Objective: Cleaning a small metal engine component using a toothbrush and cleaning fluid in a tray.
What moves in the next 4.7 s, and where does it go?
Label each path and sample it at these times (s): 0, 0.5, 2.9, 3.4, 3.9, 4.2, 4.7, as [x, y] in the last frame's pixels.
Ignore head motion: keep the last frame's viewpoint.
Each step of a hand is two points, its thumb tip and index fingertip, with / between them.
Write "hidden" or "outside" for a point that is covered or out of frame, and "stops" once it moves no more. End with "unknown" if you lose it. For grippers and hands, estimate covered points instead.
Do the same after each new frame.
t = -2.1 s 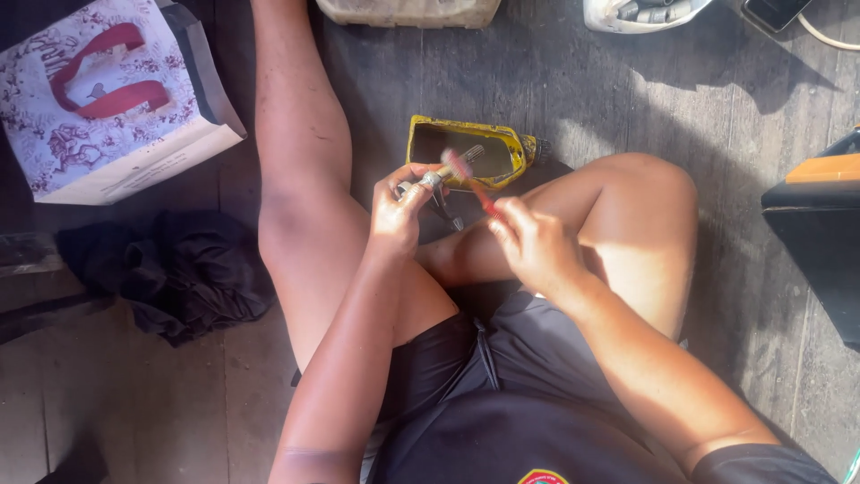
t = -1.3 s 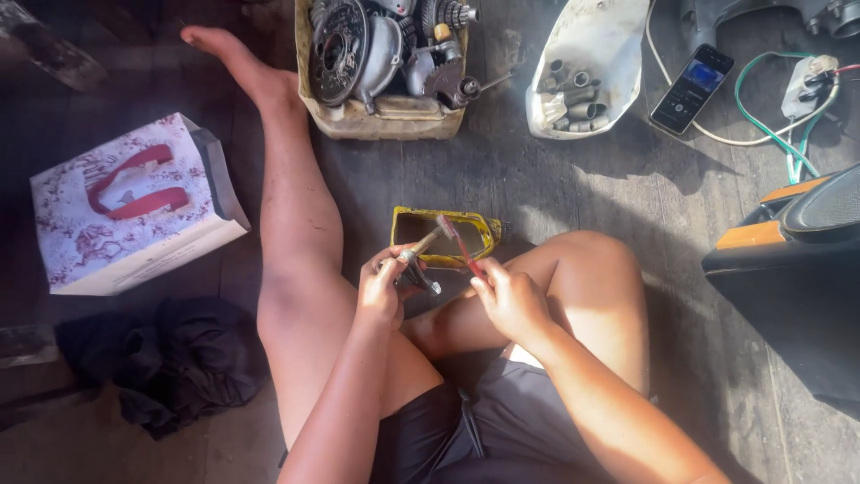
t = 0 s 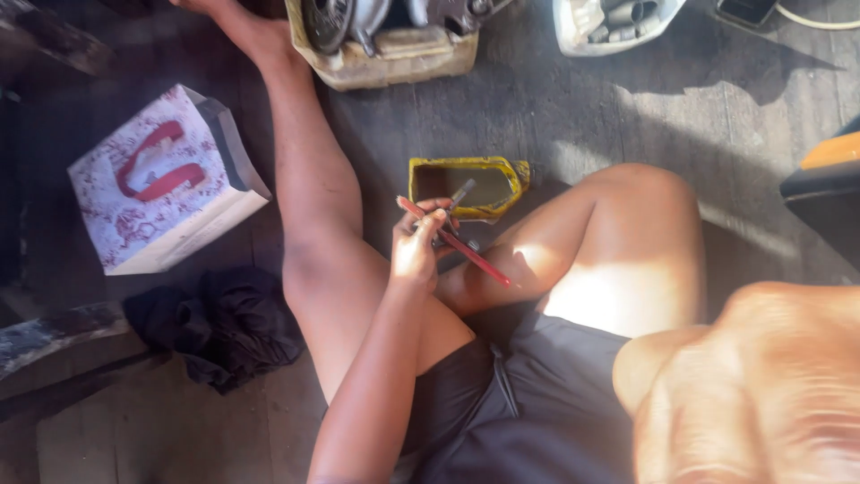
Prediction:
red toothbrush: [457, 243] [460, 271] [458, 234] [453, 231] [456, 239] [454, 250] [486, 221]
metal shaft with toothed gear segment: [445, 215] [446, 236] [453, 203] [450, 200] [452, 206] [442, 213] [447, 213]
left hand: [444, 211]/[446, 201] [444, 235]/[448, 226] [453, 212]/[456, 200] [449, 207]/[452, 195] [445, 215]/[451, 197] [440, 217]/[445, 198] [430, 205]/[447, 197]

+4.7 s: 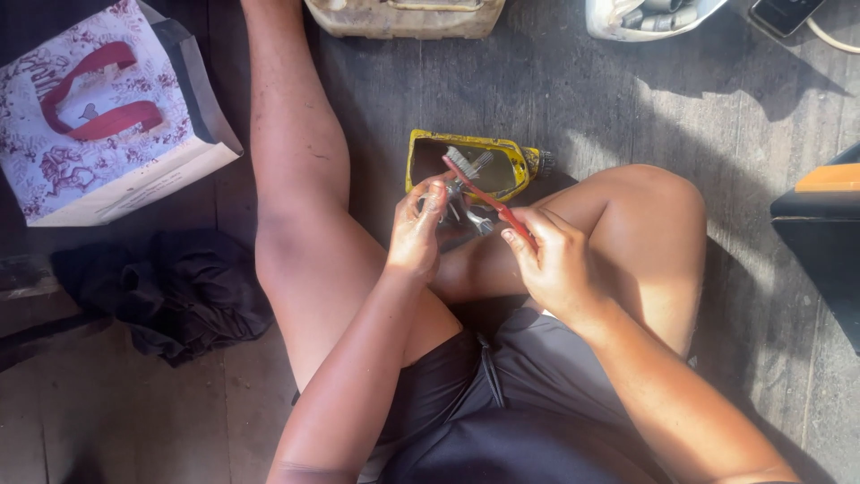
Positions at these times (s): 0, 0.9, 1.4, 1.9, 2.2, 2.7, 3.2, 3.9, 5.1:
red toothbrush: [497, 206] [519, 204] [491, 190] [506, 220] [538, 191] [518, 224] [529, 209] [542, 145] [515, 219]
metal shaft with toothed gear segment: [454, 192] [444, 189] [450, 164] [454, 197] [467, 194] [465, 207] [452, 205] [479, 227] [450, 202]
left hand: [439, 182]/[455, 175] [418, 186]/[441, 175] [422, 160]/[444, 168] [445, 198]/[452, 181] [457, 201]/[471, 185] [474, 222]/[465, 182] [459, 223]/[457, 201] [480, 247]/[484, 187] [456, 197]/[435, 183]
right hand: [504, 233]/[504, 219] [529, 221]/[519, 201] [519, 215]/[511, 193] [520, 240]/[509, 220] [540, 226]/[529, 206] [545, 231]/[535, 215] [536, 235]/[527, 218] [528, 172]/[516, 179] [533, 234]/[519, 219]

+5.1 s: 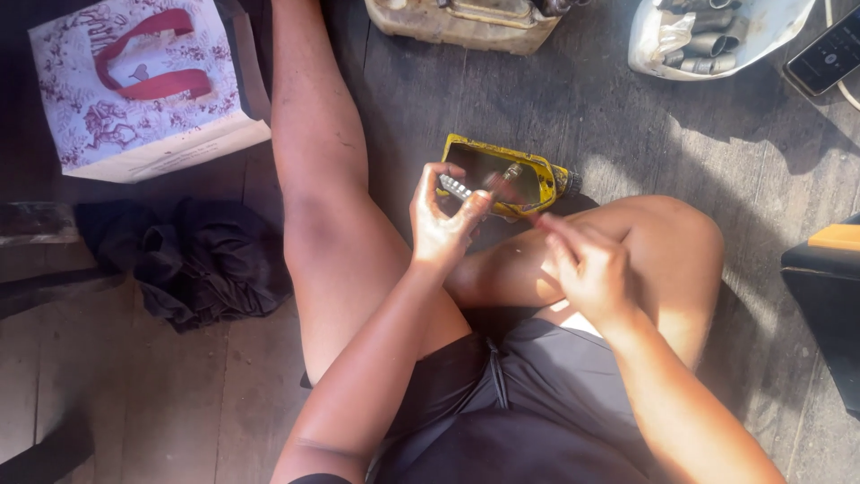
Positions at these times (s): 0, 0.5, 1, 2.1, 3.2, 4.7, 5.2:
red toothbrush: [537, 221] [526, 243] [536, 219] [539, 204] [514, 253] [543, 211] [533, 211]
metal shaft with toothed gear segment: [477, 196] [471, 203] [460, 193] [474, 210] [475, 216] [468, 209] [470, 207]
left hand: [485, 191]/[462, 176] [460, 197]/[449, 176] [489, 209]/[438, 157] [511, 231]/[449, 156] [483, 251]/[430, 164] [452, 186]/[433, 149] [465, 194]/[434, 142]
right hand: [553, 238]/[542, 222] [542, 260]/[527, 247] [546, 240]/[534, 222] [553, 227]/[544, 209] [528, 270]/[516, 253] [548, 236]/[544, 223] [547, 233]/[542, 220]

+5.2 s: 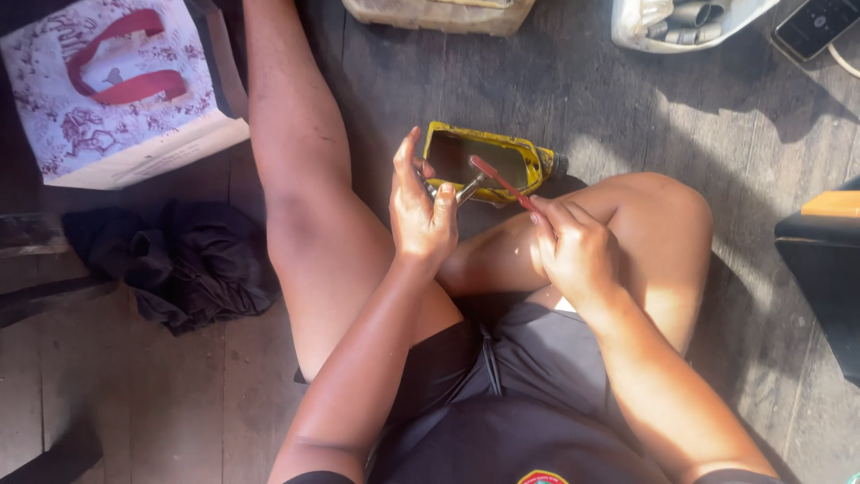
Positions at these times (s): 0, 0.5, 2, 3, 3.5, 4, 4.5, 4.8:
red toothbrush: [521, 199] [526, 210] [512, 217] [520, 156] [514, 147] [510, 202] [501, 212] [513, 205]
left hand: [450, 187]/[415, 133] [446, 185]/[414, 133] [436, 173]/[402, 128] [448, 178]/[420, 128] [446, 178]/[419, 127] [428, 171]/[405, 132] [407, 157]/[405, 133] [402, 156]/[418, 137]
right hand: [537, 221]/[531, 209] [540, 229]/[533, 218] [529, 228]/[525, 219] [488, 177]/[502, 186] [481, 175]/[497, 181] [526, 217]/[515, 198] [521, 230]/[507, 213] [524, 227]/[510, 215]

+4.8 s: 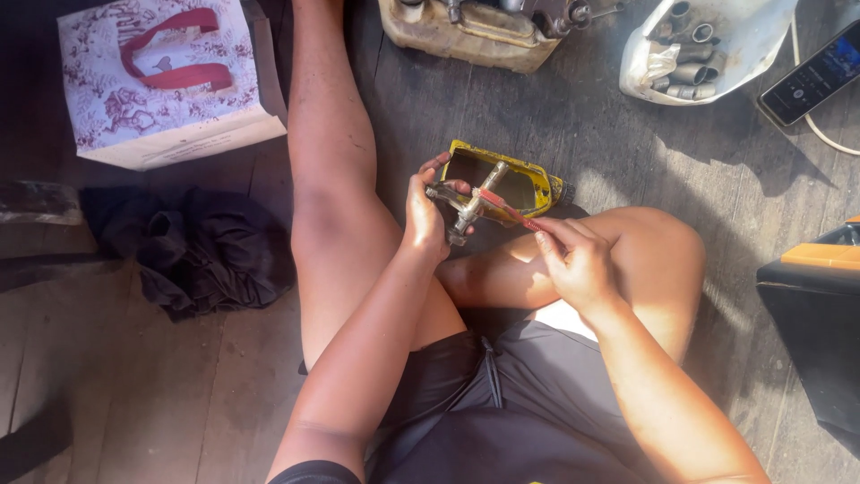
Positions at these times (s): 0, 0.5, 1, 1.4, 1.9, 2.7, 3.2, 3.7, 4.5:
red toothbrush: [527, 222] [513, 236] [505, 231] [513, 225] [504, 229] [531, 192] [533, 195] [518, 207] [549, 183]
metal shaft with toothed gear segment: [472, 206] [469, 201] [472, 200] [478, 200] [480, 199] [500, 173] [491, 179] [493, 182] [497, 184]
left hand: [428, 170]/[443, 155] [425, 168]/[442, 154] [428, 170]/[442, 153] [433, 169]/[445, 150] [439, 169]/[450, 148] [484, 143]/[478, 154] [474, 149]/[466, 163] [476, 153]/[474, 165] [487, 158]/[472, 169]
right hand: [535, 243]/[523, 231] [525, 246]/[517, 238] [525, 238]/[516, 229] [529, 235]/[522, 226] [523, 234]/[516, 228] [532, 188]/[545, 200] [537, 188]/[554, 195] [527, 192]/[544, 201] [547, 181]/[566, 196]

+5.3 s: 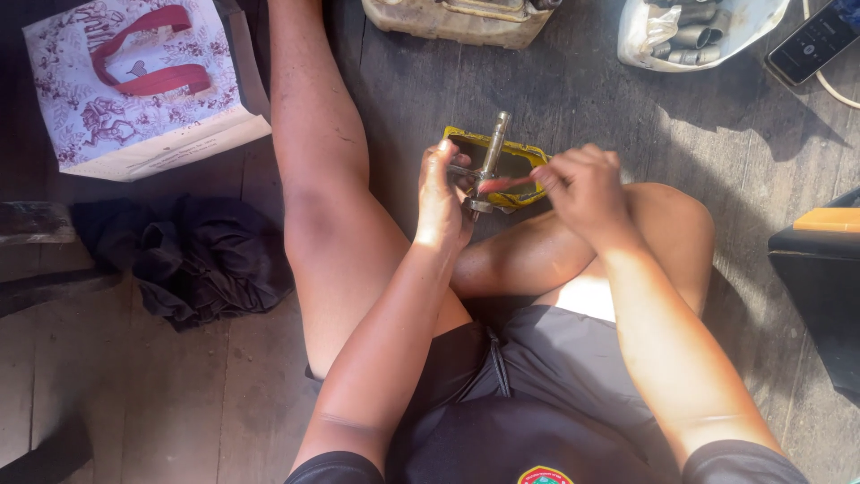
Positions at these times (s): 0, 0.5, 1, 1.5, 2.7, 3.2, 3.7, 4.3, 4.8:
red toothbrush: [529, 179] [521, 190] [525, 198] [524, 197] [511, 212] [517, 214] [532, 193] [513, 214] [525, 198]
metal shaft with toothed gear segment: [484, 172] [473, 171] [484, 179] [477, 169] [499, 182] [499, 180] [492, 181] [496, 180] [501, 173]
left hand: [443, 141]/[452, 152] [417, 151]/[454, 136] [433, 161]/[457, 126] [424, 147]/[450, 132] [464, 134]/[476, 155] [487, 138]/[477, 156] [458, 129]/[475, 161] [449, 130]/[472, 164] [487, 135]/[477, 159]
right hand: [530, 174]/[550, 191] [516, 184]/[533, 200] [520, 189]/[536, 201] [524, 189]/[539, 197] [519, 193]/[541, 194] [521, 197]/[544, 201] [527, 184]/[547, 190] [519, 195]/[544, 193] [523, 181]/[546, 187]

